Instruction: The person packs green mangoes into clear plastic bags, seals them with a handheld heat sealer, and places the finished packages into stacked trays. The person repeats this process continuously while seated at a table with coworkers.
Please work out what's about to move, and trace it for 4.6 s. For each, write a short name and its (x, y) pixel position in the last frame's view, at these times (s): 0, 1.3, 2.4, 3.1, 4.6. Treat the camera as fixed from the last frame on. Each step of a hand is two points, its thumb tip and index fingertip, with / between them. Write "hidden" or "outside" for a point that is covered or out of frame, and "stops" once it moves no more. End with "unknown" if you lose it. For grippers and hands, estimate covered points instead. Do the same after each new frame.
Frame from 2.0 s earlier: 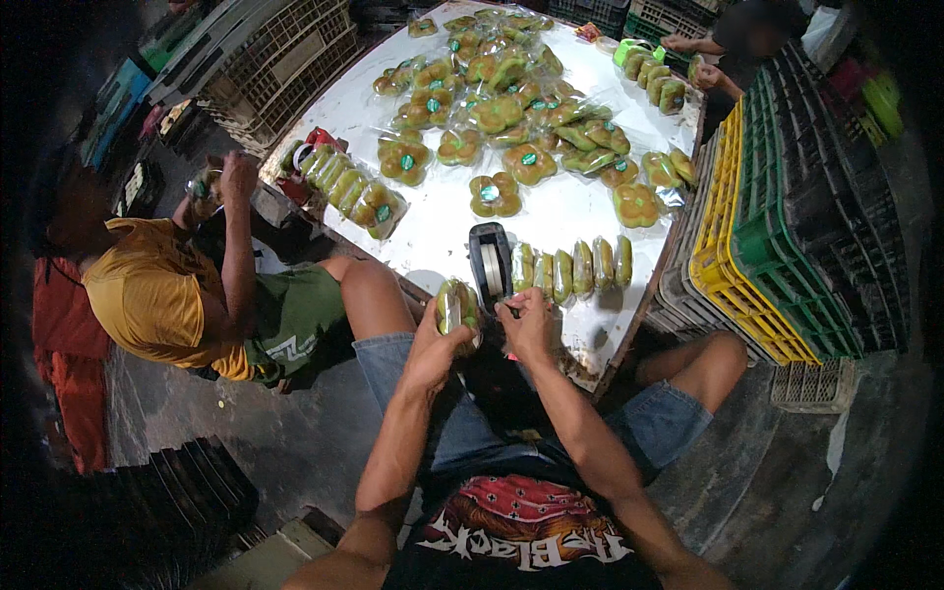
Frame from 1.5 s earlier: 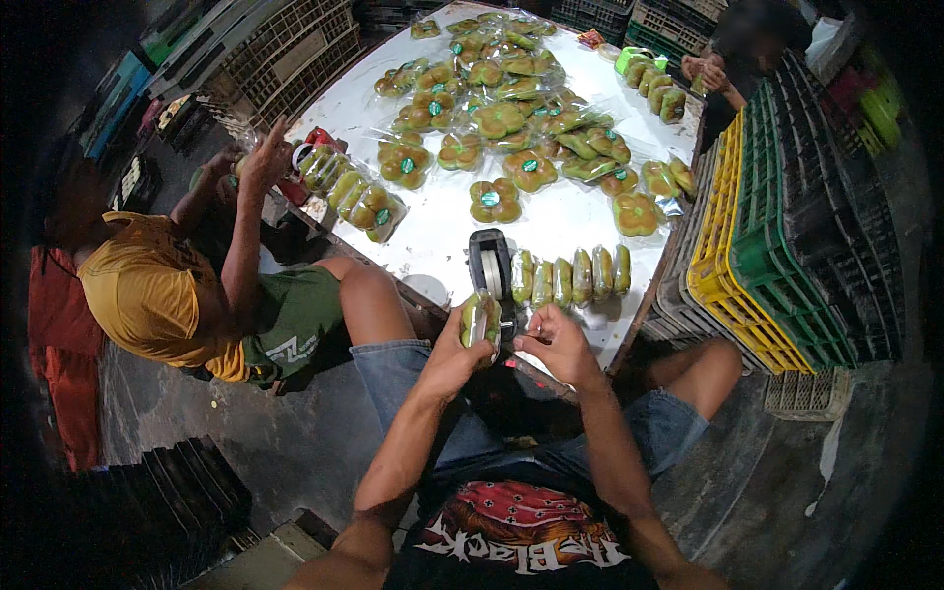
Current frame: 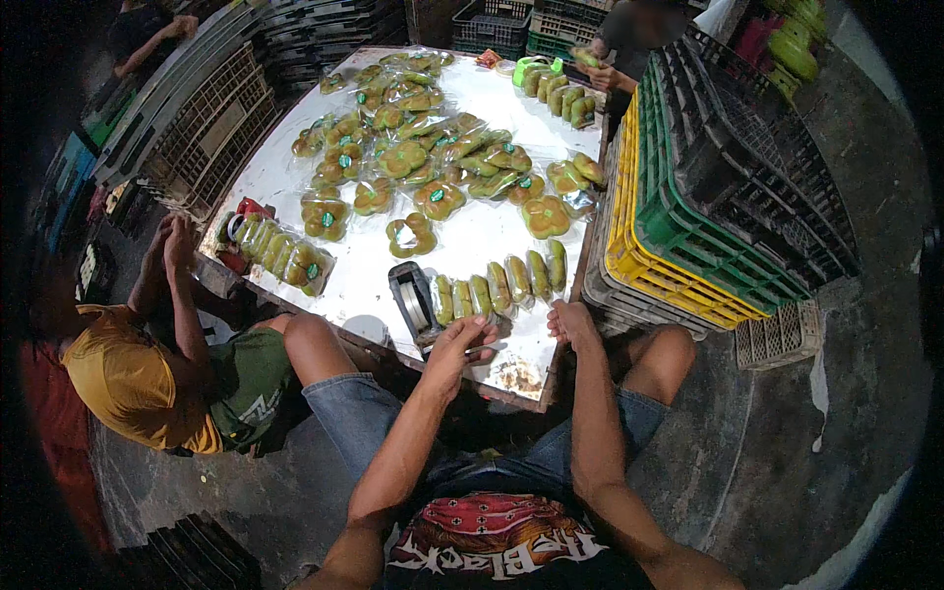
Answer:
clear bag of green fruit: (410, 235) (440, 223) (462, 348) (467, 362) (458, 380)
left hand: (481, 319)/(488, 322) (444, 234)/(436, 219) (460, 337)/(437, 306) (455, 345)/(457, 347) (439, 333)/(441, 342)
right hand: (553, 300)/(550, 318) (529, 287)/(544, 272) (479, 321)/(490, 307) (470, 337)/(487, 312) (462, 338)/(480, 324)

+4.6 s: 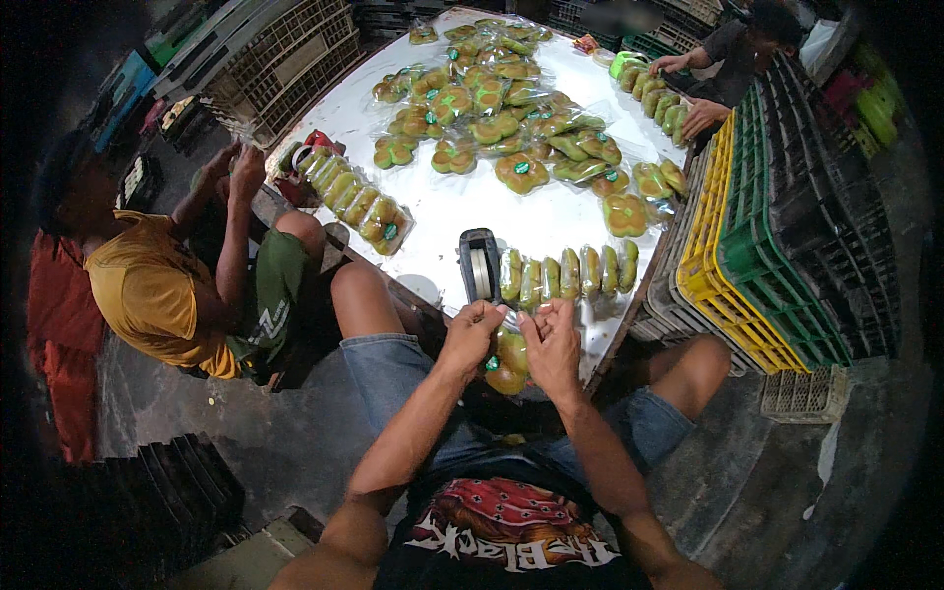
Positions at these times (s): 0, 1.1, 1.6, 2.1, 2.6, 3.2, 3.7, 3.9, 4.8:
clear bag of green fruit: (507, 360) (493, 338) (516, 363) (524, 359) (643, 261) hidden hidden hidden hidden
bunch of sealed fruit packs: (590, 271) (590, 271) (590, 271) (590, 271) (590, 271) (603, 261) hidden (862, 226) hidden
left hand: (500, 308)/(500, 318) (514, 341)/(511, 326) (522, 371)/(530, 351) (501, 326)/(528, 339) (556, 292)/(557, 293) (599, 269)/(562, 245) (899, 182)/(869, 92) (887, 214)/(850, 165) (363, 233)/(363, 230)
right hand: (525, 318)/(545, 309) (520, 328)/(517, 332) (513, 348)/(545, 359) (532, 367)/(540, 319) (632, 261)/(657, 244) (609, 280)/(640, 245) unknown

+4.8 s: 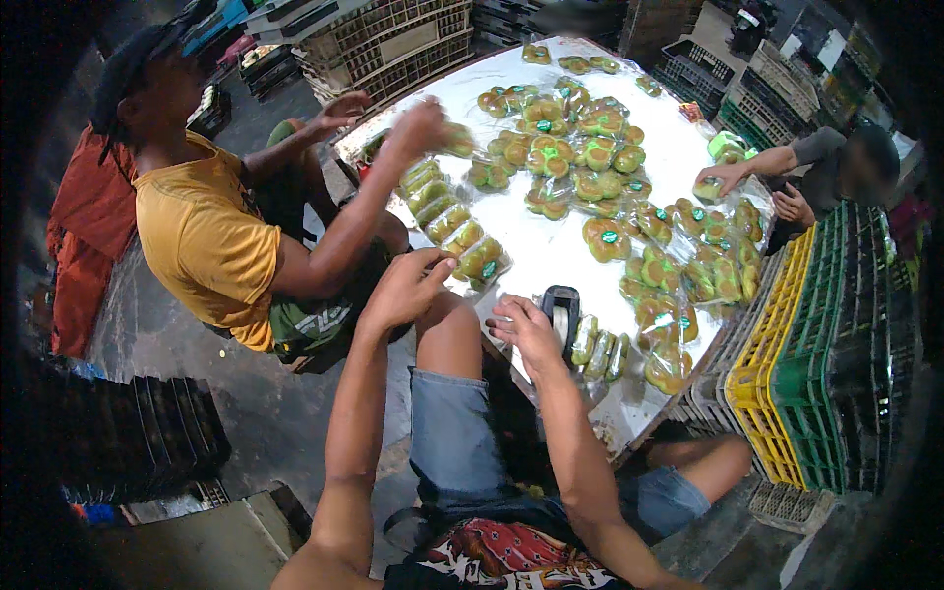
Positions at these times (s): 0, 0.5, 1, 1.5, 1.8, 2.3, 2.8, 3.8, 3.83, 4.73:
row of sealed fruit packs: (460, 239) (467, 249) (516, 233) hidden (895, 433) (894, 416) stops
clear bag of green fruit: hidden hidden hidden hidden hidden (725, 349) (674, 325) (588, 459) (587, 476) (600, 423)
left hand: (451, 262)/(448, 255) (445, 222)/(431, 197) (500, 213)/(465, 184) unknown
right hand: (505, 300)/(501, 299) (481, 275)/(494, 274) (528, 263)/(544, 246) unknown

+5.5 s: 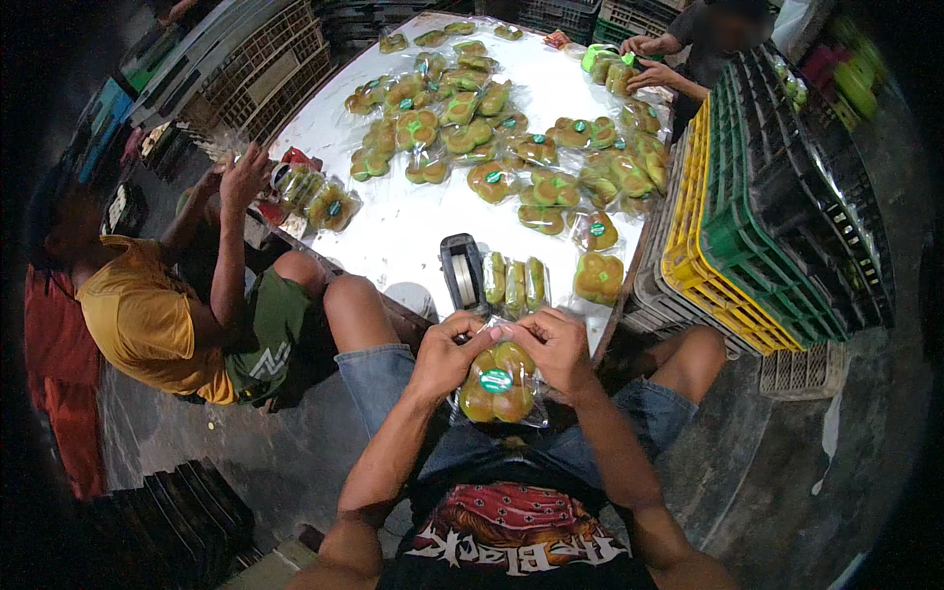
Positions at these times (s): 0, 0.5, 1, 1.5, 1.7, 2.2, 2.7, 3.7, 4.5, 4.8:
clear bag of green fruit: (497, 383) (472, 351) (440, 335) (499, 360) (517, 321) (556, 275) stops
clear bag of yellow-green fruit: (599, 277) (599, 277) (599, 277) (599, 277) (599, 277) (592, 269) (567, 319) (513, 353) (508, 382) (480, 368)
left hand: (496, 338)/(491, 339) (458, 339)/(464, 324) (440, 333)/(443, 315) (497, 349)/(505, 335) (474, 295)/(499, 301) (599, 299)/(615, 277) (515, 336)/(539, 291) (497, 309)/(523, 307) (505, 337)/(504, 340) (477, 340)/(465, 330)
right hand: (512, 330)/(520, 332) (468, 356)/(490, 329) (492, 336)/(506, 342) (508, 352)/(527, 328) (518, 332)/(535, 298) (522, 316)/(548, 294) (608, 276)/(597, 280) (532, 319)/(558, 282) (522, 331)/(528, 333) (490, 361)/(490, 350)

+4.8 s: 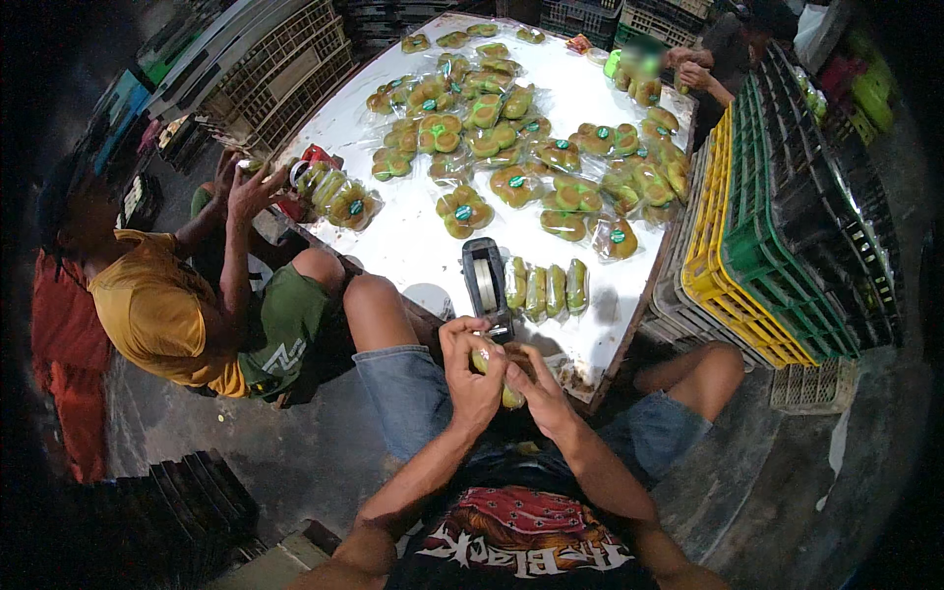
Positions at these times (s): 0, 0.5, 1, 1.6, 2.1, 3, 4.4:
clear bag of yellow-green fruit: (499, 372) (458, 331) (496, 333) (610, 271) (600, 278) stops
clear bag of green fruit: (463, 211) (463, 211) (463, 211) (465, 213) (511, 218) (523, 352) (509, 376)
left hand: (497, 344)/(486, 333) (455, 329)/(453, 310) (507, 363)/(504, 316) (474, 193)/(455, 203) (524, 221)/(507, 203) (495, 299)/(525, 305) (499, 331)/(494, 338)
right hand: (508, 365)/(509, 354) (491, 315)/(500, 327) (504, 346)/(521, 355) (595, 281)/(617, 268) (592, 275)/(600, 259) (558, 309)/(565, 298) (511, 346)/(517, 352)

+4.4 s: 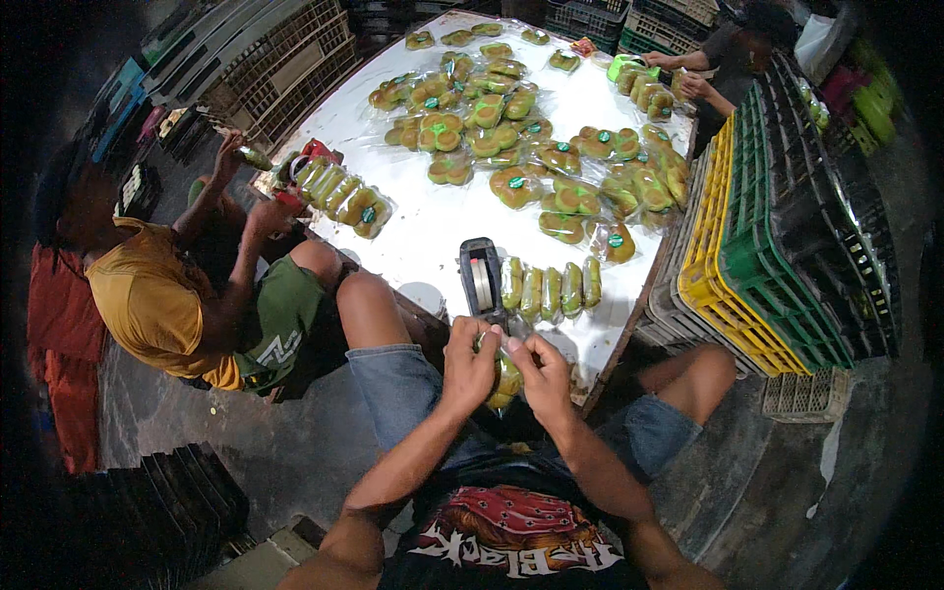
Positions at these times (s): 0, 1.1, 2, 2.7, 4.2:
clear bag of green fruit: (504, 376) (483, 334) (515, 282) stops
clear bag of green fruit: (562, 227) (562, 227) (561, 224) (530, 350) (505, 382)
left hand: (496, 331)/(491, 339) (497, 361)/(489, 319) (553, 193)/(541, 199) (505, 304)/(518, 313) (505, 334)/(500, 339)
right hand: (508, 347)/(513, 353) (509, 348)/(516, 358) (591, 288)/(621, 279) (566, 309)/(556, 317) (528, 331)/(539, 342)

